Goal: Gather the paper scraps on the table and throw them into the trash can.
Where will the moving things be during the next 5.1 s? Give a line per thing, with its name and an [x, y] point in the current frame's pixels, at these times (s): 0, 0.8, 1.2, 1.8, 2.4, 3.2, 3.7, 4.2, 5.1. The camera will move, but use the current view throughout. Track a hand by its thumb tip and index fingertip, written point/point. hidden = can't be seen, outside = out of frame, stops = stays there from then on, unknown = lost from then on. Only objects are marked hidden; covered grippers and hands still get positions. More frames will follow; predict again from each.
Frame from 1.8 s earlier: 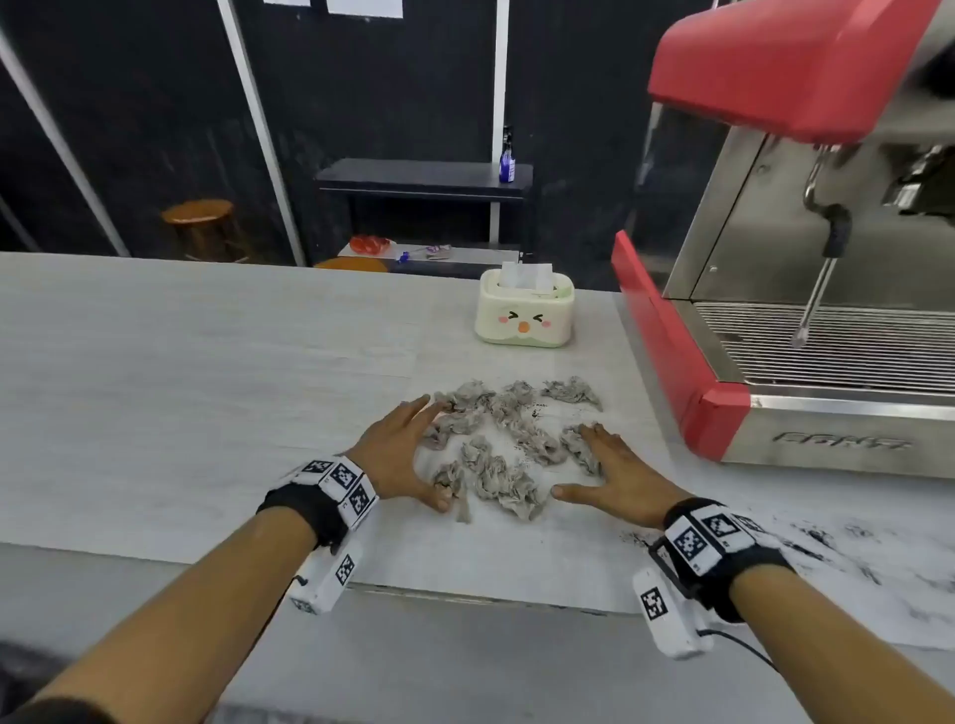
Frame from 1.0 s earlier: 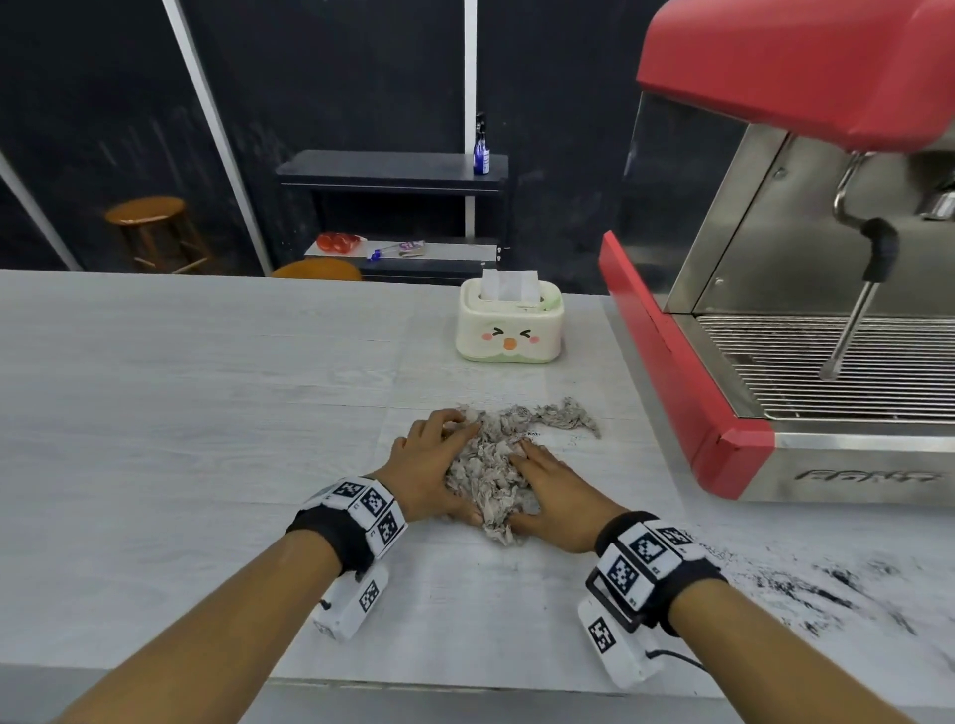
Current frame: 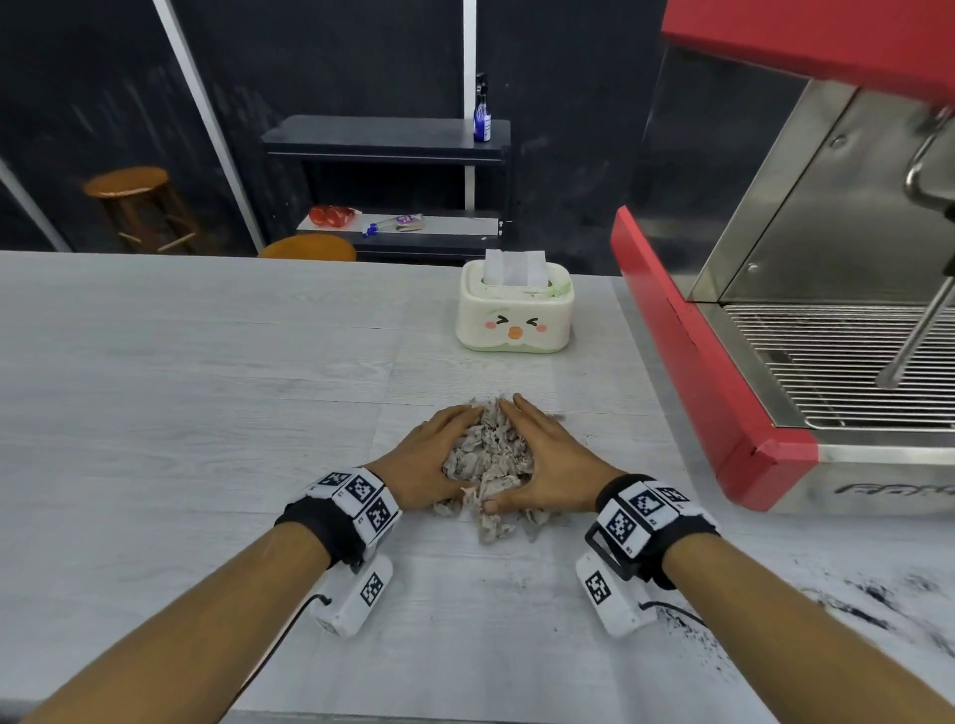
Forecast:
crumpled paper scraps: [489, 460] [482, 465] [471, 468] [469, 461] [482, 454] [482, 454] [501, 449] [579, 452] outside
left hand: [486, 492]/[478, 405] [479, 508]/[474, 412] [475, 513]/[473, 410] [437, 476]/[466, 407] [463, 456]/[488, 419] [476, 436]/[493, 408] [494, 418]/[511, 398] [572, 420]/[580, 422] outside
right hand: [485, 509]/[504, 397] [479, 488]/[484, 413] [476, 486]/[478, 424] [474, 485]/[476, 412] [478, 470]/[482, 433] [470, 452]/[466, 446] [498, 431]/[487, 417] [578, 430]/[567, 419] outside

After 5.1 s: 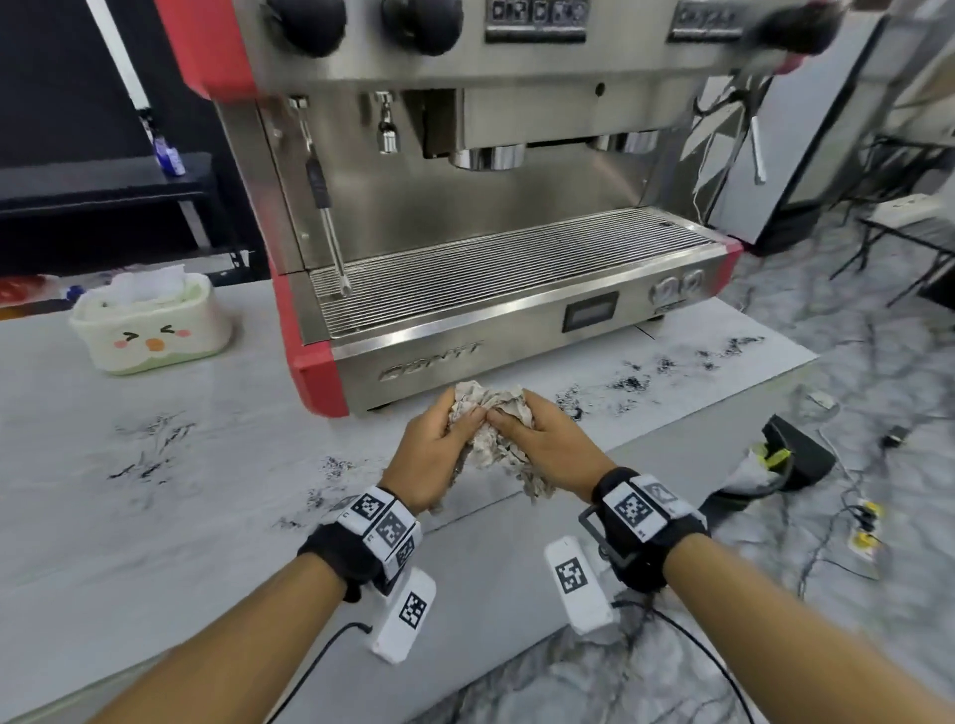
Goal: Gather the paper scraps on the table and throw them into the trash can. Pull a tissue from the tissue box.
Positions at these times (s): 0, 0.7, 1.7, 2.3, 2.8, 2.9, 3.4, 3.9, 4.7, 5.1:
crumpled paper scraps: [491, 428] [788, 432] [946, 370] [919, 351] [840, 335] [820, 331] [759, 343] [732, 395] [735, 425] [768, 407]
left hand: [484, 403]/[491, 397] [797, 408]/[801, 414] outside/[950, 356] [926, 339]/[909, 344] [833, 328]/[817, 326] [812, 326]/[811, 326] [758, 336]/[748, 339] [724, 384]/[715, 390] [721, 415]/[710, 420] [767, 401]/[759, 412]
right hand: [487, 407]/[482, 404] [793, 409]/[775, 410] [954, 357]/[934, 356] [923, 346]/[900, 345] [847, 323]/[822, 330] [821, 323]/[799, 328] [759, 340]/[747, 350] [725, 390]/[713, 393] [728, 413]/[718, 420] [762, 399]/[750, 408]

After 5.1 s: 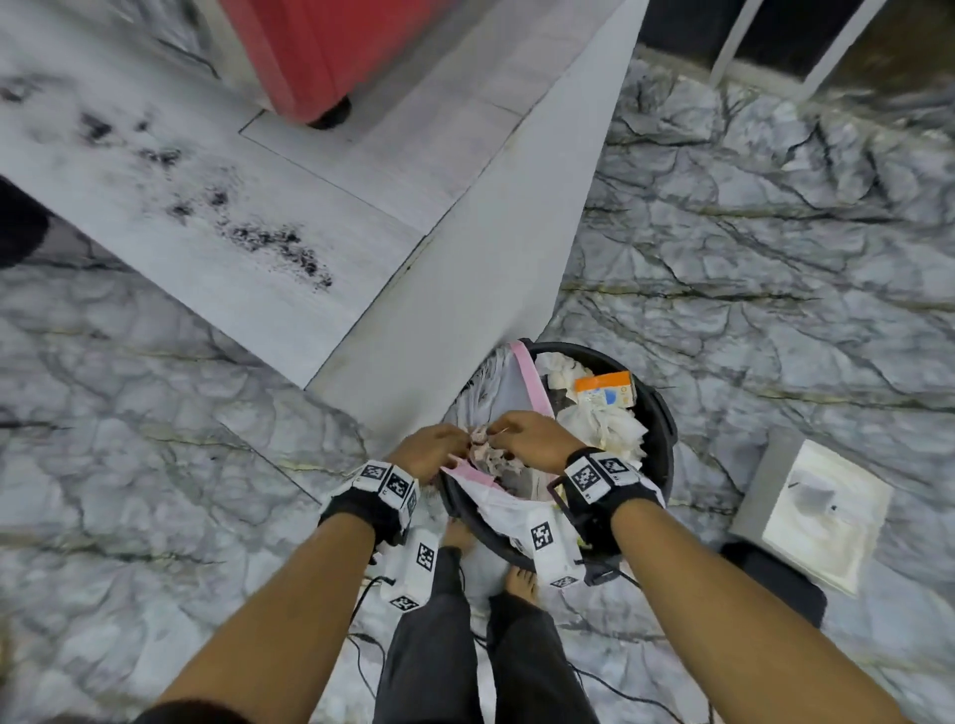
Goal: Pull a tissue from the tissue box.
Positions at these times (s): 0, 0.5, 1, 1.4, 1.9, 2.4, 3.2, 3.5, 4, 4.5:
left hand: [471, 442]/[473, 445] [281, 469]/[295, 470] [40, 461]/[70, 466] outside outside outside outside outside outside outside
right hand: [488, 440]/[486, 435] [282, 502]/[295, 488] outside/[20, 446] outside outside outside outside outside outside outside

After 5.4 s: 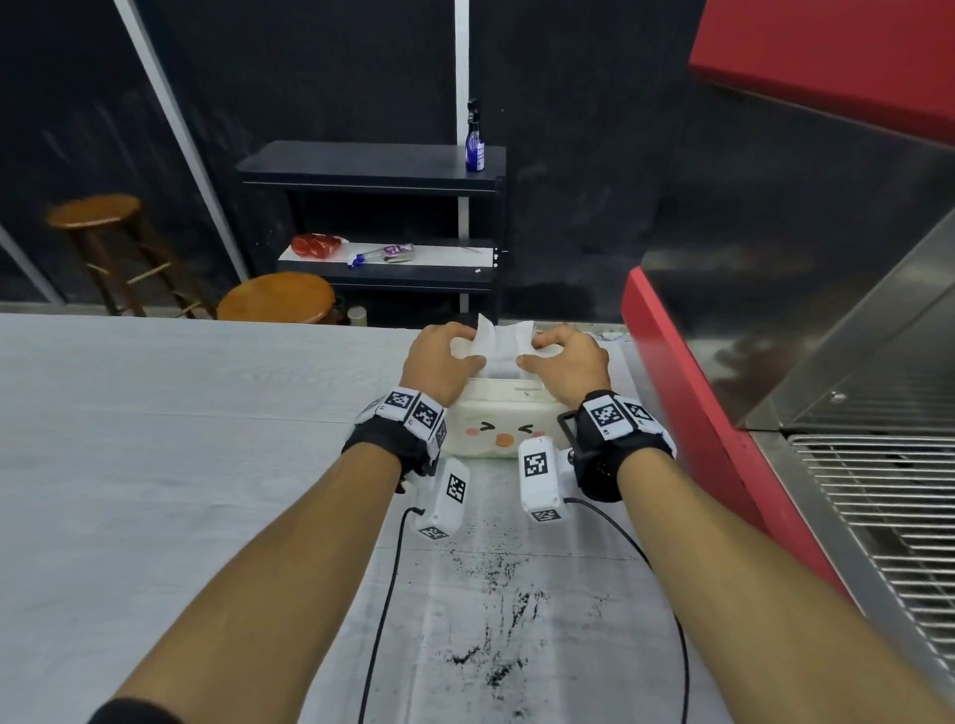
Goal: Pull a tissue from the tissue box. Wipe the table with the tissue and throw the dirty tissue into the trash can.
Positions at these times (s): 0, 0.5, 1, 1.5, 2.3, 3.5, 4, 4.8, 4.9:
white tissue: [503, 346] [502, 335] [493, 357] [476, 530] outside outside hidden hidden hidden
left hand: [481, 354]/[474, 332] [477, 325]/[473, 322] [460, 337]/[467, 324] [441, 506]/[439, 522] outside outside outside outside outside
right hand: [518, 354]/[529, 344] [518, 340]/[537, 330] [507, 349]/[505, 346] [499, 500]/[513, 505] outside outside outside outside outside

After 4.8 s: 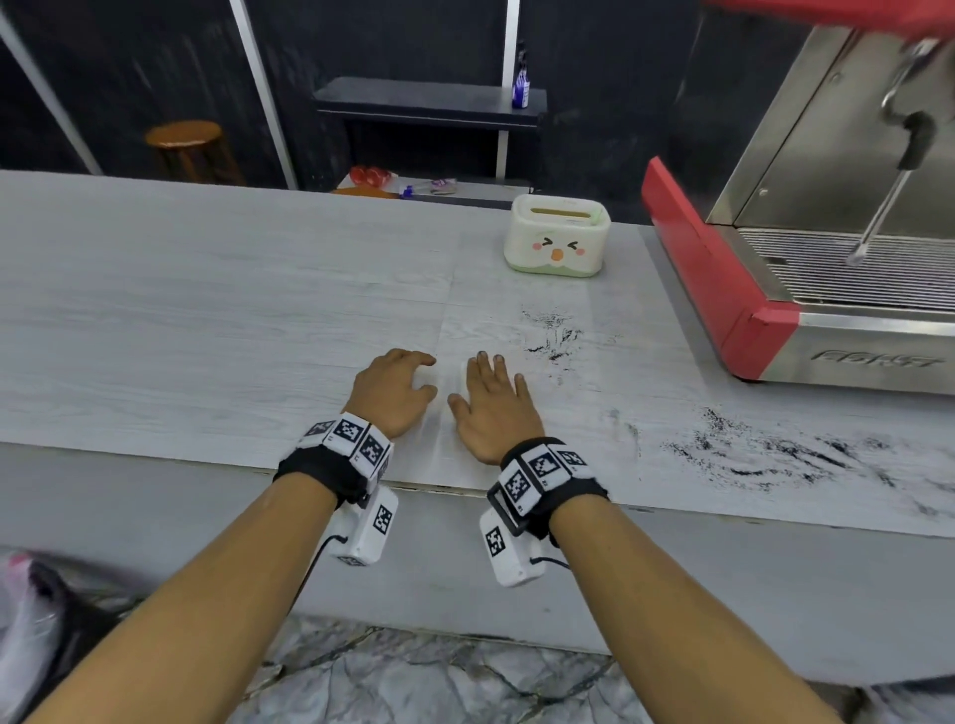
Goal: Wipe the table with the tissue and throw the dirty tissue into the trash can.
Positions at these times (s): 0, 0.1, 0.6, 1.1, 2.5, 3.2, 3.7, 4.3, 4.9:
white tissue: hidden hidden [497, 379] [577, 381] hidden hidden [488, 327] [548, 337] [610, 349]
left hand: [432, 384]/[431, 356] [429, 390]/[428, 358] [443, 384]/[441, 343] [445, 382]/[446, 343] [441, 354]/[438, 319] [455, 339]/[448, 305] [443, 327]/[440, 296] [462, 321]/[457, 291] [473, 328]/[470, 295]
right hand: [456, 394]/[474, 359] [449, 394]/[468, 361] [460, 391]/[473, 356] [541, 392]/[561, 362] [494, 358]/[515, 329] [524, 341]/[542, 310] [453, 337]/[462, 310] [488, 318]/[505, 294] [576, 346]/[601, 326]

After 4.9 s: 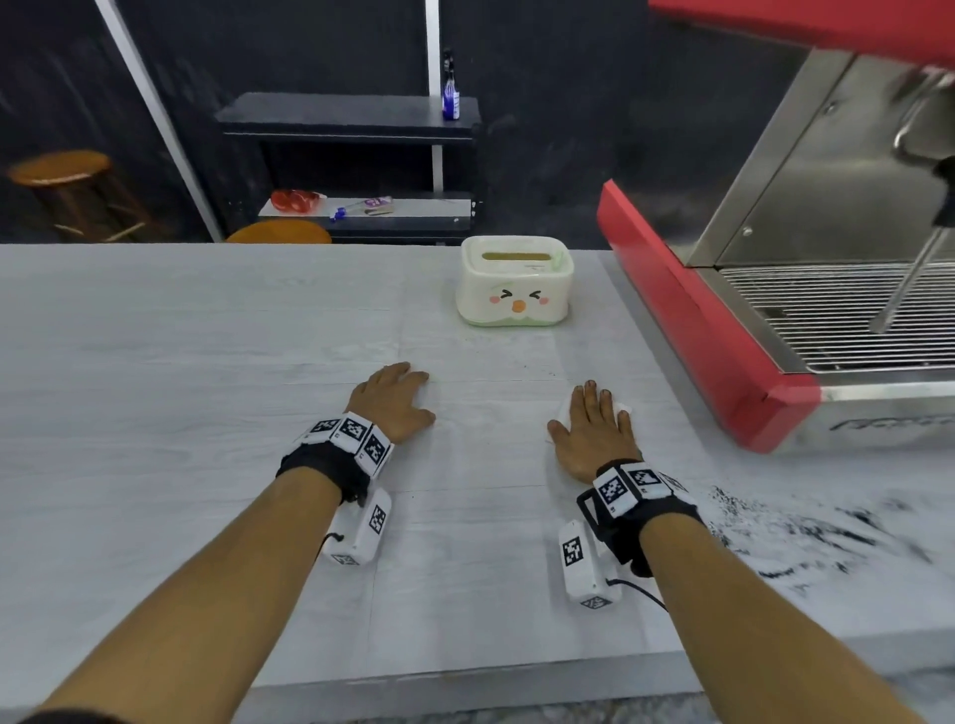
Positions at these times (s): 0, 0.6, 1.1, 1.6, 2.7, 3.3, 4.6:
white tissue: [595, 419] hidden hidden [597, 400] [545, 475] [613, 481] hidden
left hand: [432, 414]/[424, 369] [436, 396]/[426, 352] [445, 397]/[436, 355] [473, 413]/[466, 366] [503, 499]/[476, 439] [491, 508]/[471, 446] [499, 530]/[475, 465]
right hand: [556, 422]/[581, 390] [447, 401]/[455, 363] [485, 378]/[503, 346] [563, 405]/[589, 375] [523, 492]/[535, 437] [576, 499]/[587, 446] [622, 522]/[635, 468]

